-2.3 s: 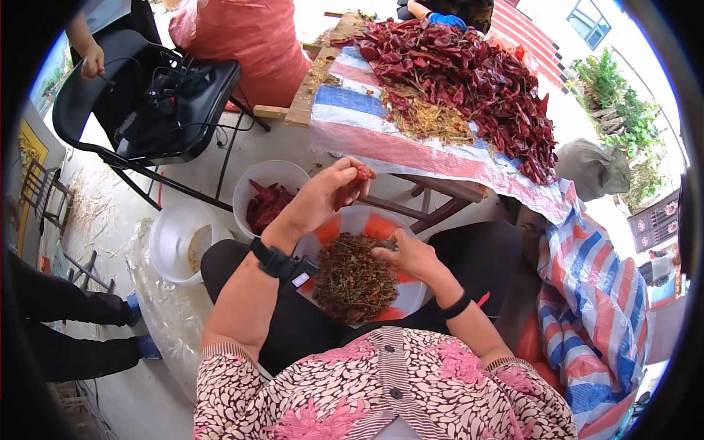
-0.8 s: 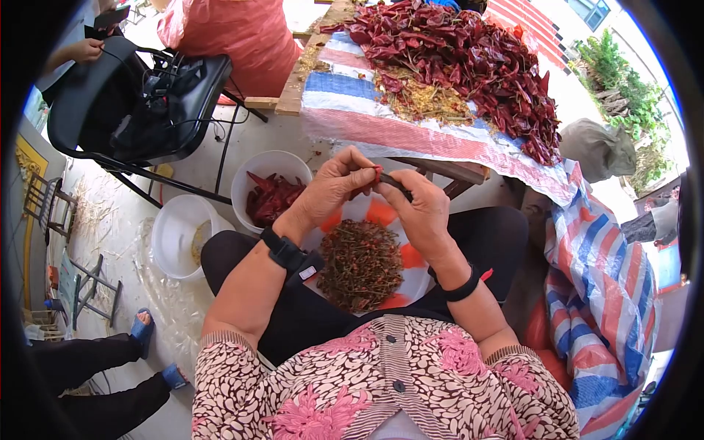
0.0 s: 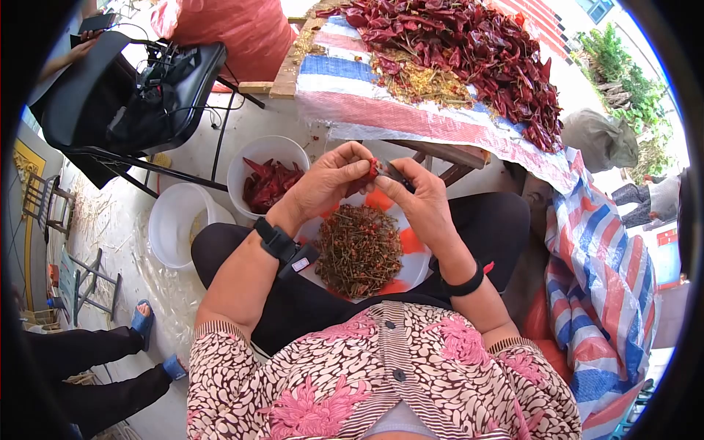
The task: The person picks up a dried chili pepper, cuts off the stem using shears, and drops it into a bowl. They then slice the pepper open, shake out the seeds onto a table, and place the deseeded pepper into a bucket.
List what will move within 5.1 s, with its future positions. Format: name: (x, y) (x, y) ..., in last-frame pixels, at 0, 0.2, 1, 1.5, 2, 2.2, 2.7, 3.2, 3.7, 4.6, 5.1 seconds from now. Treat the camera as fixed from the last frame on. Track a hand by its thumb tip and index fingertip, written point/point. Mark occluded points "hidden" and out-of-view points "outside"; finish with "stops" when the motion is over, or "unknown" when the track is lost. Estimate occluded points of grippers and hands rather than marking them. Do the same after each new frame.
small blue-handled shears: (396, 175) (392, 178) (389, 211) (378, 201) (379, 208) (380, 210) (378, 217) (377, 222) (376, 226) (410, 75) (394, 111)
dried red chili pepper: (366, 173) (366, 174) (355, 195) (355, 197) (358, 214) (359, 221) (361, 237) (309, 187) hidden hidden hidden
dried red chili pepper: hidden hidden hidden hidden hidden hidden hidden hidden (388, 65) (386, 65) (356, 121)
left hand: (365, 161)/(368, 160) (367, 166)/(369, 165) (354, 184)/(357, 186) (357, 191)/(358, 191) (354, 209)/(357, 212) (362, 204)/(361, 200) (357, 235)/(355, 232) (309, 197)/(312, 191) (342, 210)/(339, 199) (364, 212)/(366, 193) (354, 142)/(352, 100)
right hand: (380, 183)/(386, 177) (377, 185)/(385, 178) (393, 189)/(379, 207) (364, 207)/(375, 200) (367, 221)/(355, 219) (367, 216)/(376, 203) (378, 232)/(373, 244) (369, 245)/(378, 233) (377, 238)/(382, 219) (403, 78)/(416, 75) (383, 121)/(390, 130)

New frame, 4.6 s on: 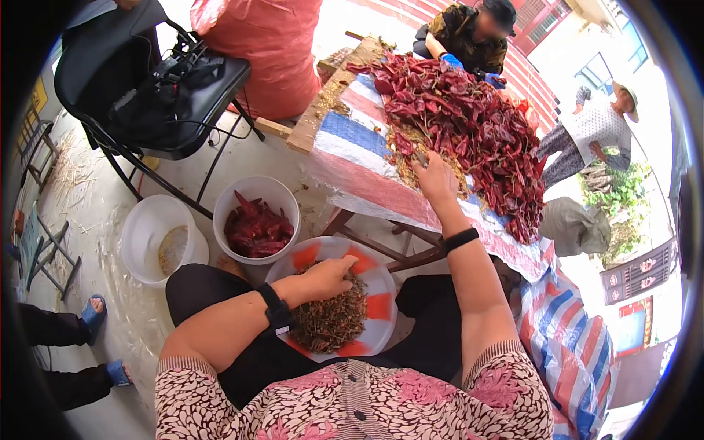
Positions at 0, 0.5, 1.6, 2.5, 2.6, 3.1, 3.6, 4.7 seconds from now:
small blue-handled shears: (422, 161) (410, 205) (417, 227) (391, 284) hidden hidden hidden (434, 214)
dried red chili pepper: (405, 146) (376, 208) (378, 235) (270, 213) hidden hidden hidden hidden
dried red chili pepper: hidden hidden hidden hidden hidden hidden (484, 133) (380, 223)
left hand: (350, 283)/(355, 264) (367, 225)/(380, 190) (378, 227)/(385, 234) (277, 237)/(284, 219) (282, 240)/(286, 220) (315, 258)/(316, 245) (320, 254)/(321, 251) (377, 216)/(384, 212)
right hand: (416, 162)/(427, 161) (398, 211)/(402, 221) (390, 229)/(393, 228) (383, 287)/(385, 284) (420, 252)/(421, 248) (495, 147)/(503, 142) (481, 137)/(490, 129) (410, 214)/(413, 201)

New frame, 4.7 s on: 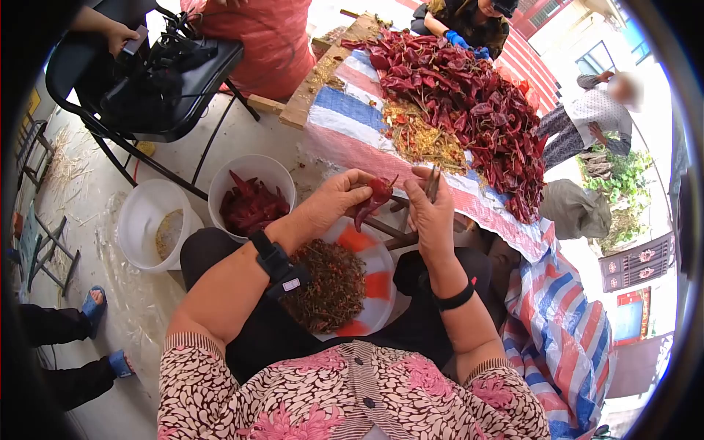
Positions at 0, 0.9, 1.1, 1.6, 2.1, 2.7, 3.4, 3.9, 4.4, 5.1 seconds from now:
small blue-handled shears: (431, 186) (385, 213) (401, 210) (405, 224) (387, 252) (422, 225) (477, 131) (411, 237) (398, 232) (405, 221)
dried red chili pepper: (375, 196) (361, 210) (369, 214) (372, 226) (341, 248) hidden hidden hidden hidden hidden
dried red chili pepper: hidden hidden hidden hidden hidden hidden (480, 105) (367, 212) (374, 233) (374, 235)
left hand: (373, 189)/(380, 184) (373, 211)/(374, 216) (373, 224)/(374, 228) (378, 239)/(380, 237) (334, 251)/(335, 247) (285, 222)/(289, 213) (340, 229)/(345, 219) (379, 204)/(386, 204) (380, 222)/(388, 231) (381, 229)/(386, 234)
right hand: (406, 185)/(410, 173) (372, 206)/(375, 199) (384, 205)/(384, 208) (399, 212)/(393, 214) (377, 247)/(376, 247) (414, 223)/(414, 217) (468, 119)/(464, 115) (392, 233)/(387, 226) (396, 222)/(397, 213) (396, 205)/(390, 215)

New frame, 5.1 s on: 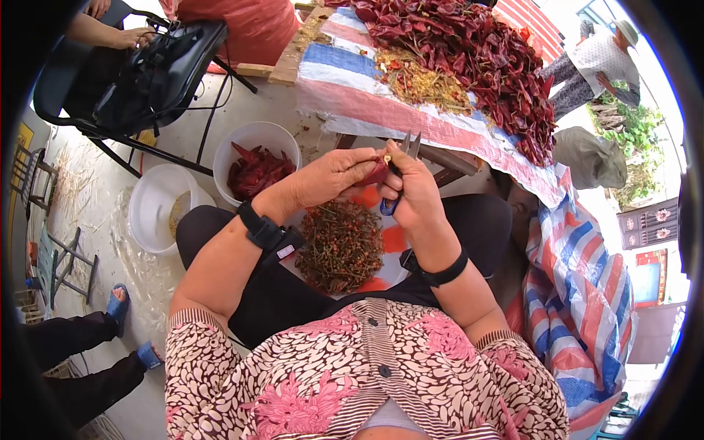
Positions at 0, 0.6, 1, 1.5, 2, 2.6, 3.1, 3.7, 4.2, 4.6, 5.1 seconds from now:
small blue-handled shears: (406, 157) hidden hidden hidden (506, 152) (418, 190) (388, 192) (407, 195) (417, 211) (424, 195) (433, 174)
dried red chili pepper: (374, 174) (296, 152) hidden hidden hidden hidden hidden hidden hidden hidden hidden
dried red chili pepper: hidden hidden hidden hidden (493, 123) (374, 169) (369, 172) (382, 191) (287, 149) hidden hidden
left hand: (379, 165)/(387, 171) (289, 157)/(292, 138) (304, 197)/(307, 179) (315, 200)/(318, 186) (370, 172)/(384, 147) (379, 184)/(382, 168) (374, 177)/(375, 172) (383, 195)/(385, 186) (291, 166)/(288, 144) (311, 203)/(311, 185) (324, 197)/(329, 182)
right hand: (394, 141)/(389, 152) (379, 232)/(381, 222) (520, 137)/(519, 133) (537, 145)/(541, 146) (506, 124)/(506, 128) (403, 179)/(396, 172) (378, 177)/(380, 171) (407, 165)/(401, 174) (409, 217)/(412, 208) (524, 116)/(528, 116) (526, 112)/(531, 116)

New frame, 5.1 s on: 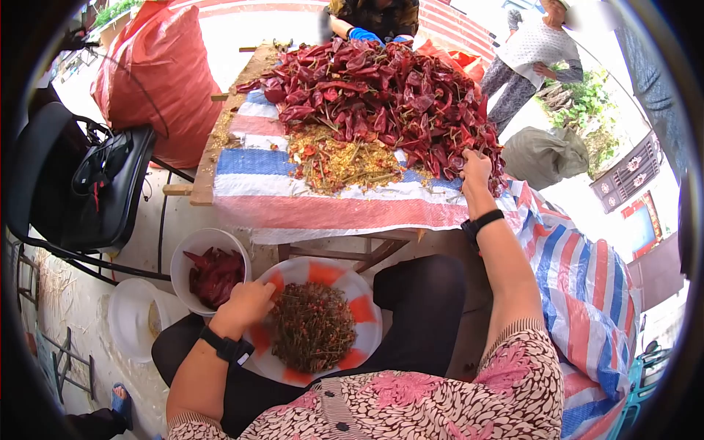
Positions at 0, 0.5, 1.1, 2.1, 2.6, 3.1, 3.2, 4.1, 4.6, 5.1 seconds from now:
small blue-handled shears: (355, 280) (357, 257) (315, 282) (325, 302) hidden hidden hidden hidden hidden hidden
dried red chili pepper: (462, 161) (313, 264) (273, 283) (299, 307) (229, 274) hidden hidden hidden hidden hidden
dried red chili pepper: hidden hidden hidden hidden hidden hidden hidden hidden (466, 171) (427, 190)
left hand: (269, 306)/(271, 290) (302, 288)/(284, 245) (288, 287)/(287, 272) (298, 313)/(296, 304) (232, 290)/(229, 266) (257, 314)/(258, 297) (259, 313)/(259, 296) (262, 317)/(262, 301) (264, 318)/(266, 301) (297, 306)/(300, 277)
right hand: (463, 150)/(470, 152) (340, 265)/(337, 256) (289, 289)/(288, 272) (314, 261)/(307, 275) (357, 285)/(360, 279) (459, 170)/(452, 158) (460, 170)/(456, 159) (463, 168)/(464, 162) (469, 179)/(470, 164) (433, 179)/(438, 173)

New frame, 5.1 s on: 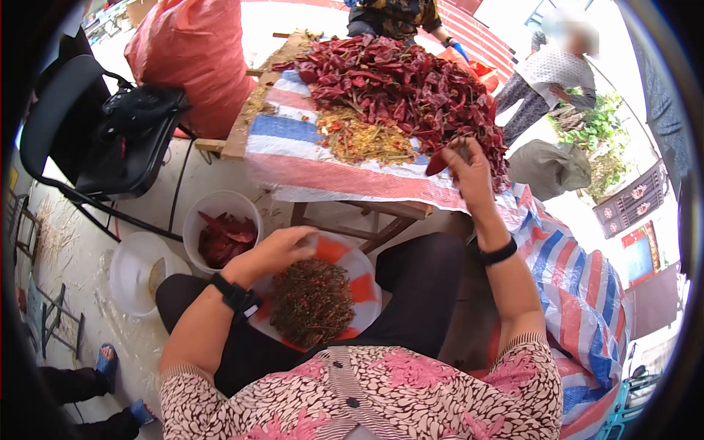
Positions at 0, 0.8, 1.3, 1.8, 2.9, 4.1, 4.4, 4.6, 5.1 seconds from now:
small blue-handled shears: hidden (339, 230) (342, 227) hidden (366, 113) (329, 207) (311, 214) (320, 206) (313, 248)
dried red chili pepper: (439, 161) (307, 246) (306, 244) (264, 235) hidden hidden hidden hidden hidden
dried red chili pepper: hidden hidden hidden hidden (358, 84) (291, 216) (290, 222) (292, 232) (281, 218)
left hand: (313, 256)/(318, 231) (314, 226)/(321, 228) (310, 236)/(314, 243) (259, 239)/(262, 230) (268, 244)/(269, 242) (290, 200)/(303, 207) (294, 213)/(303, 220) (296, 222)/(302, 233) (284, 220)/(293, 219)
right hand: (444, 151)/(449, 147) (320, 232)/(317, 222) (329, 223)/(323, 227) (322, 285)/(328, 275) (362, 85)/(361, 87) (307, 205)/(305, 201) (294, 207)/(301, 206) (306, 194)/(303, 208) (311, 258)/(316, 251)

